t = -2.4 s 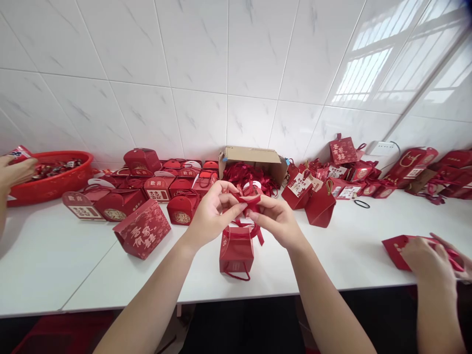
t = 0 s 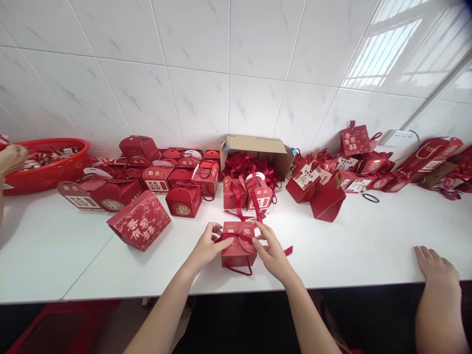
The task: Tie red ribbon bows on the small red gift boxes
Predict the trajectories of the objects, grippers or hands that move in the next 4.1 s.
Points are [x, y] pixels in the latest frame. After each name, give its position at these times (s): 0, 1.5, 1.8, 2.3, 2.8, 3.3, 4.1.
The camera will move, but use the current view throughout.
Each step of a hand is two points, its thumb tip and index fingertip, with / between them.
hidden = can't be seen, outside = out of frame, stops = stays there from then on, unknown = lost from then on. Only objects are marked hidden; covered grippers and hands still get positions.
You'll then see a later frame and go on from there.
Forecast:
red satin ribbon: [239, 236] [245, 227] [238, 228] [243, 229] [234, 228] [242, 227] [238, 231]
left hand: [233, 235]/[224, 231] [239, 227]/[238, 215] [230, 226]/[228, 214] [229, 230]/[222, 229] [235, 226]/[227, 244] [239, 223]/[240, 222] [234, 232]/[233, 234]
right hand: [253, 239]/[252, 225] [251, 236]/[246, 221] [241, 232]/[234, 232] [246, 230]/[241, 231] [238, 235]/[232, 232] [240, 232]/[241, 245] [243, 234]/[240, 232]

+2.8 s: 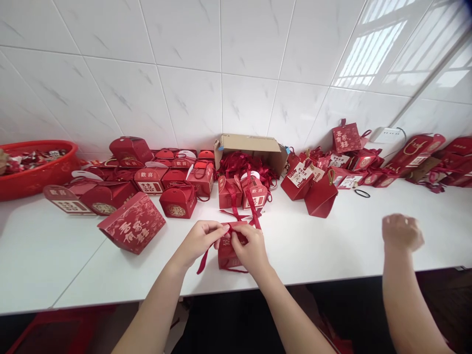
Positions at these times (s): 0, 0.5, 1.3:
left hand: [230, 225]/[222, 244] [234, 223]/[235, 221] [229, 231]/[228, 234]
right hand: [234, 234]/[227, 232] [235, 231]/[236, 245] [238, 234]/[235, 232]

